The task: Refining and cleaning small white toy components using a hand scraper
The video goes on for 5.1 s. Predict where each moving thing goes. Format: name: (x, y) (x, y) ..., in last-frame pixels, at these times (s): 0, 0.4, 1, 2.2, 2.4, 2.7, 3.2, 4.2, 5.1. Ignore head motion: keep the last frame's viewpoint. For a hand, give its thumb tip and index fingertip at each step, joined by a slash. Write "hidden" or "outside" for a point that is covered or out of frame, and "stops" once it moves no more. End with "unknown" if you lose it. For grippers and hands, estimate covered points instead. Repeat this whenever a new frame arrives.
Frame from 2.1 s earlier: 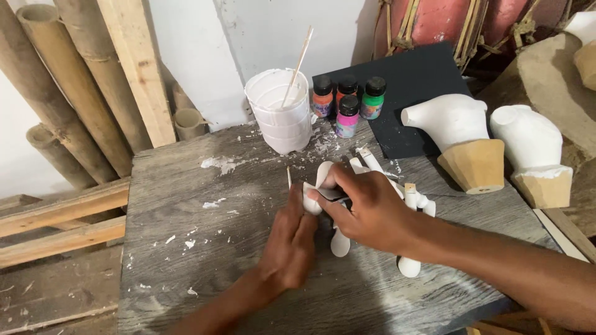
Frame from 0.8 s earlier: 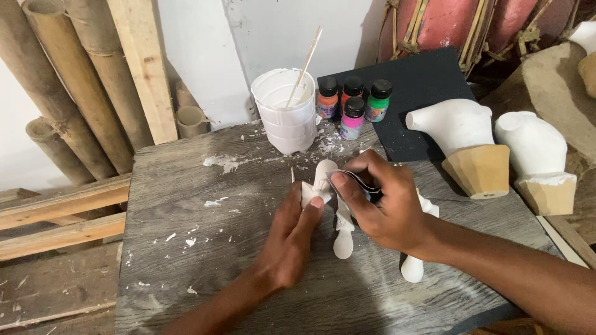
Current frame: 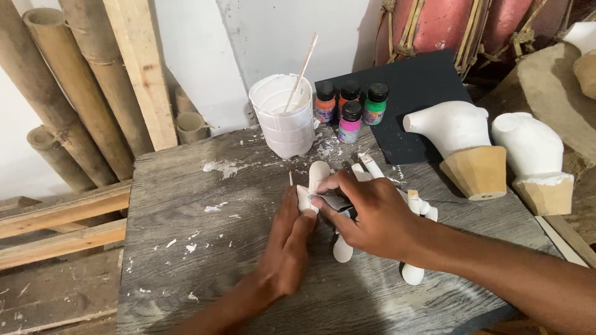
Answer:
folded gray sandpaper: (336, 200) (337, 205) (338, 205) (338, 209) (340, 208) (335, 198) (341, 193) (342, 180) (335, 198)
left hand: (306, 212)/(299, 182) (315, 227)/(324, 201) (317, 219)/(328, 197) (313, 213)/(324, 195) (322, 235)/(329, 213) (310, 202)/(324, 191) (316, 213)/(321, 203) (311, 206)/(320, 201) (304, 204)/(312, 184)
right hand: (317, 206)/(324, 189) (317, 204)/(332, 195) (314, 206)/(332, 189) (315, 209)/(333, 200) (313, 207)/(336, 194) (315, 206)/(327, 199) (317, 195)/(330, 193) (323, 184)/(325, 166) (316, 203)/(325, 191)

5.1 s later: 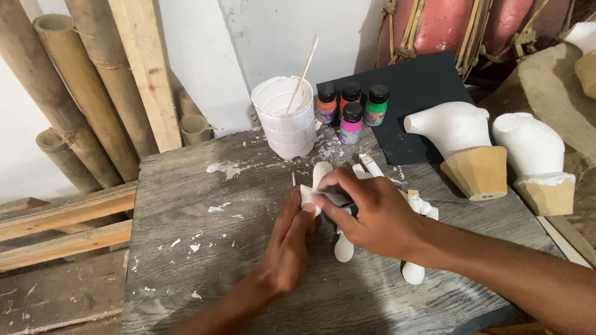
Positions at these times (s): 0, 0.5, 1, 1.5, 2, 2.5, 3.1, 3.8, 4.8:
left hand: (306, 204)/(314, 185) (305, 206)/(309, 185) (308, 209)/(316, 187) (307, 209)/(319, 192) (311, 208)/(321, 191) (308, 204)/(317, 193) (309, 206)/(319, 205) (315, 204)/(323, 206) (319, 201)/(332, 198)

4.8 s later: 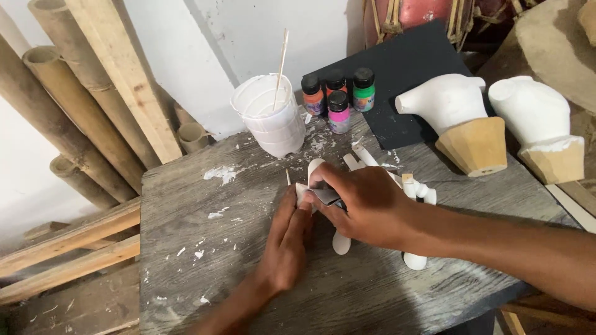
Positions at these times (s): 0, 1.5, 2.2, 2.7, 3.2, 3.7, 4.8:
left hand: (305, 198)/(320, 194) (303, 205)/(316, 198) (295, 206)/(311, 190) (303, 224)/(307, 196) (305, 217)/(308, 192) (302, 216)/(299, 190) (294, 208)/(308, 209)
right hand: (311, 201)/(320, 186) (322, 198)/(313, 188) (305, 209)/(306, 166) (309, 208)/(305, 191) (304, 202)/(307, 191) (305, 197)/(314, 191) (301, 209)/(297, 189)

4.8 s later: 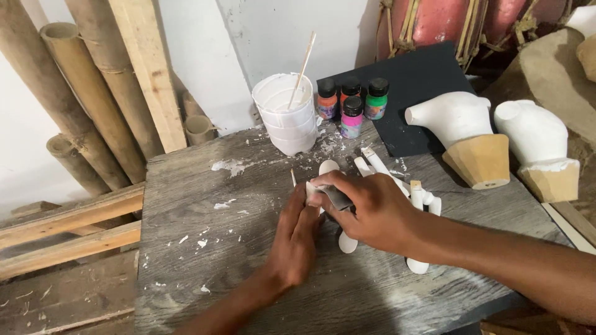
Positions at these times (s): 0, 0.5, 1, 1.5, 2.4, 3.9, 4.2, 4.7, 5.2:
folded gray sandpaper: (336, 197) (338, 196) (337, 196) (339, 195) (346, 173) (349, 168) stops
left hand: (311, 203)/(324, 205) (314, 200)/(322, 205) (314, 197)/(324, 206) (315, 194)/(330, 200) (312, 202)/(324, 199) (315, 203)/(326, 185) (315, 200)/(324, 173) stops
right hand: (318, 204)/(316, 184) (321, 201)/(316, 182) (318, 201)/(317, 183) (323, 200)/(318, 184) (325, 168)/(315, 164) (326, 169)/(320, 169) (330, 164)/(318, 164) (324, 172)/(315, 166) (328, 167)/(321, 168)

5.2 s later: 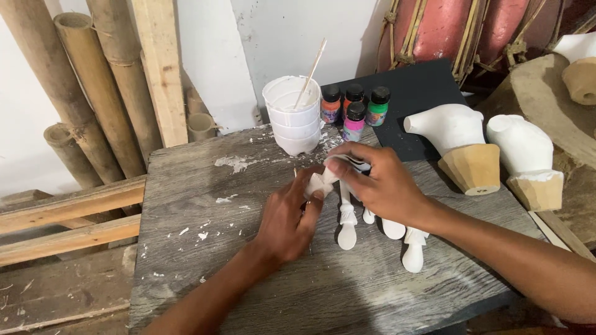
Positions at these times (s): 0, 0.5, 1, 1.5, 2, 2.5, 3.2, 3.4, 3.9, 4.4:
white carved toy limb: (322, 182) (325, 183) (324, 181) (320, 179) (315, 178) (312, 175) (315, 176) (315, 176) (319, 180) (327, 175)
folded gray sandpaper: (351, 163) (354, 161) (355, 160) (345, 158) (343, 162) (345, 178) (347, 175) (348, 169) (353, 166) (360, 160)
left hand: (316, 193)/(326, 171) (320, 195)/(328, 171) (318, 193)/(327, 170) (316, 190)/(323, 170) (313, 192)/(314, 162) (320, 191)/(307, 156) (322, 191)/(306, 166) (320, 191)/(307, 165) (321, 194)/(314, 165) (322, 192)/(324, 159)
right hand: (333, 164)/(325, 165) (340, 159)/(329, 165) (339, 159)/(330, 165) (327, 158)/(320, 159) (324, 158)/(314, 153) (328, 172)/(318, 159) (328, 172)/(324, 147) (329, 165)/(322, 154) (334, 154)/(325, 152) (342, 149)/(331, 147)

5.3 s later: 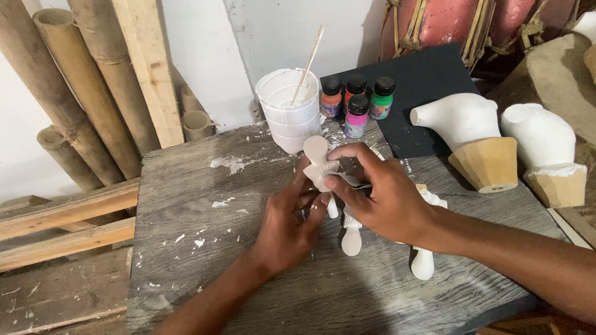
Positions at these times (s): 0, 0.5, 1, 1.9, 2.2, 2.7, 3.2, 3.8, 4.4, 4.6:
left hand: (326, 199)/(311, 149) (326, 197)/(317, 153) (326, 195)/(319, 152) (324, 195)/(320, 151) (331, 192)/(324, 143) (324, 186)/(308, 152) (330, 192)/(313, 147) (326, 194)/(317, 149) (330, 194)/(325, 155) (329, 191)/(321, 145)
right hand: (334, 180)/(330, 161) (334, 182)/(329, 175) (330, 190)/(328, 174) (333, 182)/(326, 173) (334, 187)/(327, 178) (336, 179)/(325, 163) (339, 189)/(325, 163) (330, 188)/(322, 165) (335, 183)/(330, 174) (335, 198)/(329, 174)

